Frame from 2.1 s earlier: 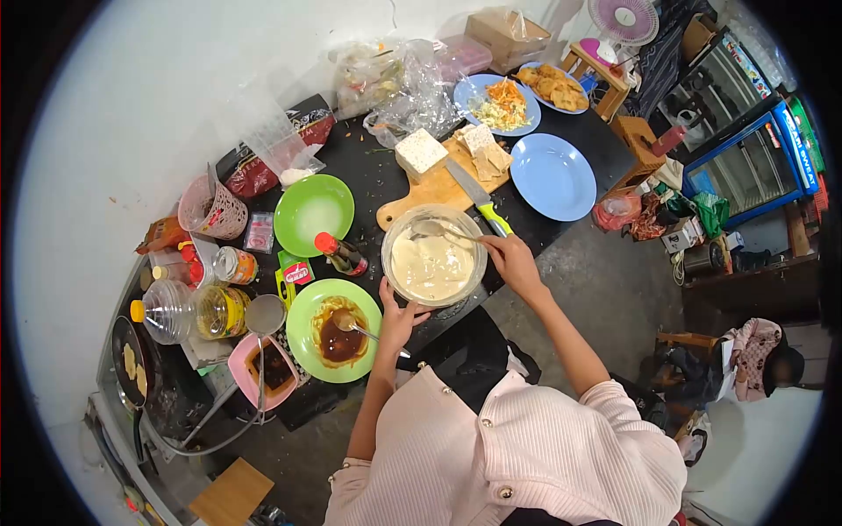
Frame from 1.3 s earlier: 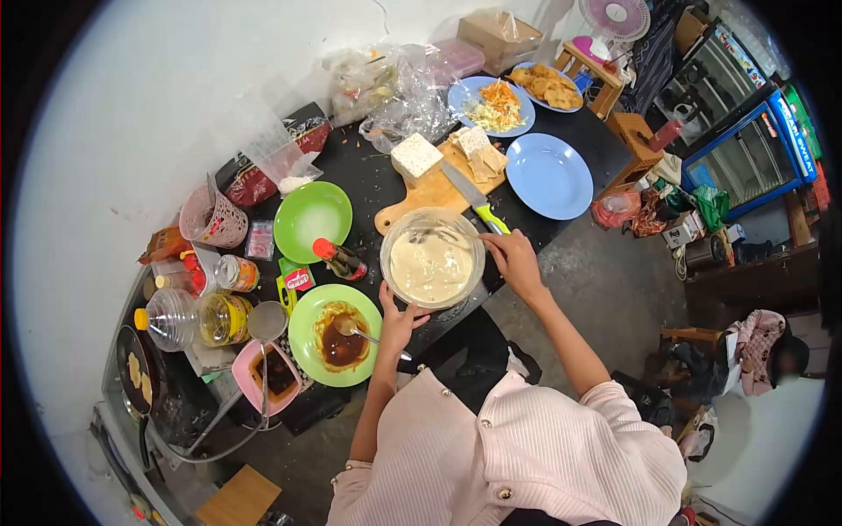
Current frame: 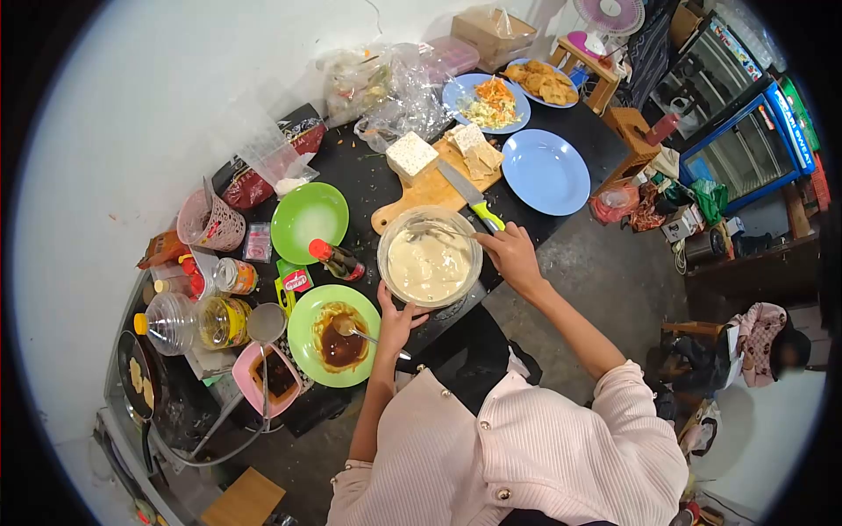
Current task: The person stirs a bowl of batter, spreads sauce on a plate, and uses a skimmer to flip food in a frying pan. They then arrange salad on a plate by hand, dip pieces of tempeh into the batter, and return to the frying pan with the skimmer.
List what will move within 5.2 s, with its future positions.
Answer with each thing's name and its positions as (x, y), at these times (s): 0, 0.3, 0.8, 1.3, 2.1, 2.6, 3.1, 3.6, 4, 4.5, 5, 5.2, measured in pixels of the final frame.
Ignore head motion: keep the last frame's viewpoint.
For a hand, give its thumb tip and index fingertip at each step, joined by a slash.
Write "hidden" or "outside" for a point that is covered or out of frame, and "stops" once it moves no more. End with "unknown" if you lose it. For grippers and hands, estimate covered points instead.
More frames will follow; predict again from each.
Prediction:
silver sauce spoon: (366, 335) (366, 335) (366, 335) (366, 335) (366, 335) (366, 335) (366, 335) (366, 335) (364, 334) (346, 342) (346, 327) (345, 327)
left hand: (412, 302)/(386, 277) (412, 302)/(385, 278) (412, 301)/(384, 278) (414, 300)/(384, 279) (413, 302)/(387, 279) (416, 303)/(388, 279) (411, 323)/(375, 298) (442, 428)/(430, 406) (373, 422)/(345, 409) (327, 391)/(323, 376) (326, 391)/(329, 379) (327, 390)/(331, 380)
right hand: (486, 247)/(478, 239) (483, 251)/(475, 243) (475, 223)/(480, 220) (464, 204)/(462, 198) (481, 222)/(476, 223) (482, 231)/(479, 227) (504, 270)/(495, 277) (480, 359)/(485, 363) (394, 359)/(379, 338) (374, 344)/(357, 335) (380, 352)/(365, 338) (378, 355)/(364, 339)

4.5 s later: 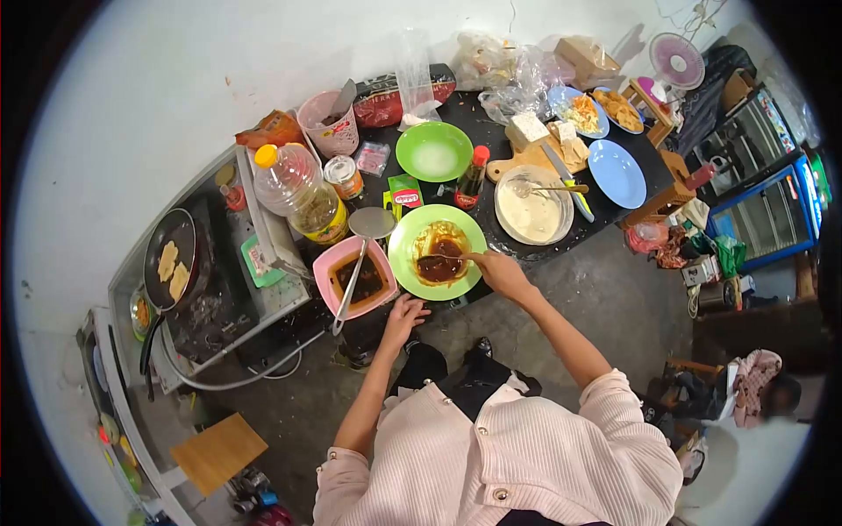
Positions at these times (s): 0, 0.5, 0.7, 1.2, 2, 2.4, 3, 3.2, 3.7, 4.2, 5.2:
silver sauce spoon: (450, 258) (456, 242) (457, 241) (440, 249) (456, 267) (457, 237) (454, 272) (446, 264) (462, 251) (467, 250) (471, 256)
right hand: (483, 260)/(469, 250) (488, 267)/(478, 251) (488, 268)/(480, 251) (470, 264)/(459, 253) (488, 278)/(478, 269) (485, 255)/(477, 244) (486, 283)/(477, 274) (476, 277)/(467, 267) (489, 271)/(481, 261) (486, 265)/(491, 259) (354, 376)/(365, 371)

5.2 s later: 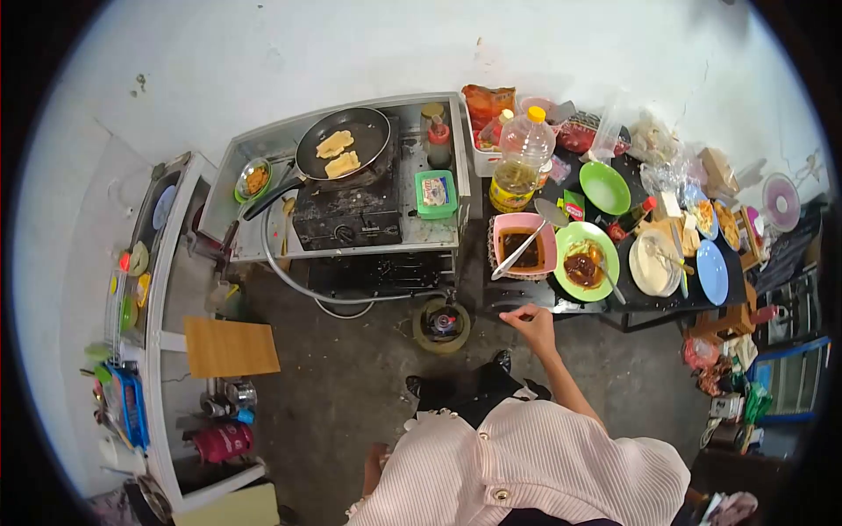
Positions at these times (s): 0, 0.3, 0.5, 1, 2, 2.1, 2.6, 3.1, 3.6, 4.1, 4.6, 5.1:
metal mesh skimmer: (538, 230) (538, 230) (542, 232) (548, 225) (387, 133) (384, 140) (386, 145) (380, 146) (388, 141) stops
left hand: (389, 445)/(387, 447) (369, 411)/(367, 408) (358, 389)/(358, 383) (348, 419)/(349, 419) (296, 334)/(299, 335) (297, 337)/(300, 336) (304, 312)/(307, 312) (299, 325)/(299, 320) (300, 323)/(301, 319) (292, 311)/(296, 312) (244, 202)/(264, 208) (253, 206)/(262, 212)
right hand: (504, 317)/(512, 318) (507, 287)/(511, 294) (503, 271)/(522, 276) (483, 289)/(513, 282) (373, 185)/(380, 178) (374, 170)/(379, 164) (368, 162)/(374, 158) stops

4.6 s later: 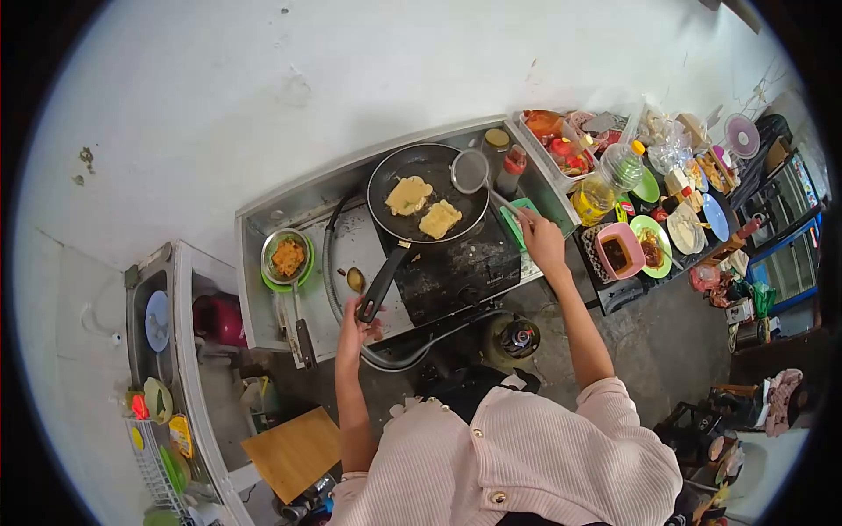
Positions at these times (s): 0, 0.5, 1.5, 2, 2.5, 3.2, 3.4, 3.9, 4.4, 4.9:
metal mesh skimmer: (485, 185) (481, 189) (466, 188) (470, 187) (477, 181) (469, 174) (470, 172) (471, 186) (474, 186) (486, 182)
left hand: (348, 299)/(369, 297) (368, 301)/(376, 304) stops
right hand: (522, 218)/(522, 213) (513, 216)/(512, 212) (504, 211)/(504, 207) (508, 214)/(508, 210) (507, 212)/(508, 209) (496, 198)/(496, 194) (496, 196)/(495, 195) (507, 204)/(505, 202) (513, 210)/(511, 208) (526, 209)/(526, 207)

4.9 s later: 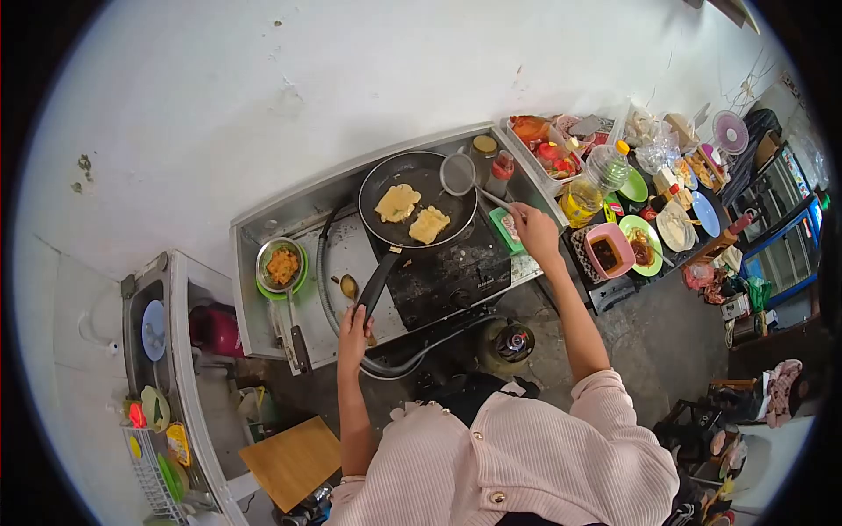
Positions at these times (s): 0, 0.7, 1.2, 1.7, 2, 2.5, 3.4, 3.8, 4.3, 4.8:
metal mesh skimmer: (474, 187) (474, 195) (462, 195) (452, 188) (455, 181) (466, 178) (459, 177) (446, 174) (447, 170) (469, 193)
right hand: (513, 211)/(513, 209) (513, 214)/(513, 212) (502, 211)/(500, 210) (490, 205)/(489, 204) (487, 201)/(488, 201) (497, 202)/(497, 201) (489, 199)/(490, 197) (479, 191)/(480, 192) (479, 189)/(479, 189) (503, 210)/(503, 210)

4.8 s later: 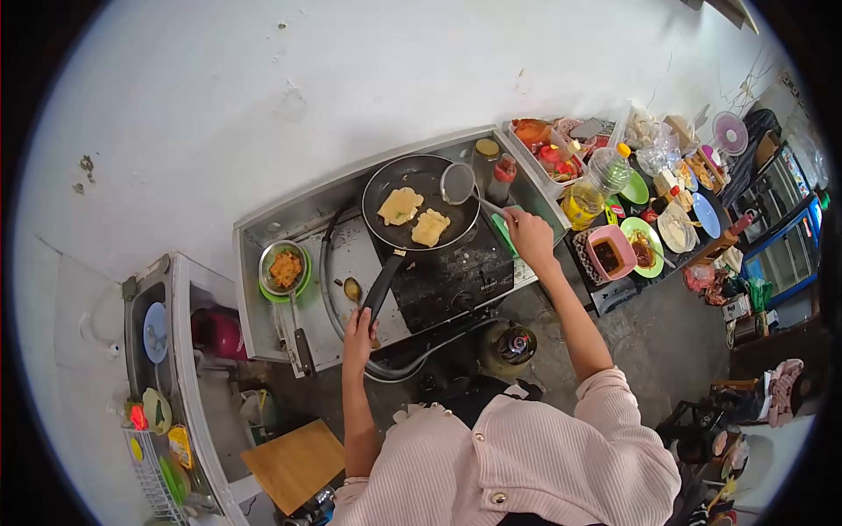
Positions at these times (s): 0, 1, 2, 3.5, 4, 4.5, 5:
metal mesh skimmer: (472, 196) (459, 202) (471, 212) (462, 214) (464, 208) (454, 183) (463, 173)
rectangular battered tempeh fritter: (430, 227) (420, 230) (438, 212) (446, 209) (451, 207) (440, 216) (440, 216)
right hand: (506, 213)/(507, 213) (509, 219)/(510, 218) (518, 215)/(514, 213) (515, 210)/(508, 209) (513, 204)/(509, 203) (486, 187)/(486, 190) (496, 183)/(498, 184)

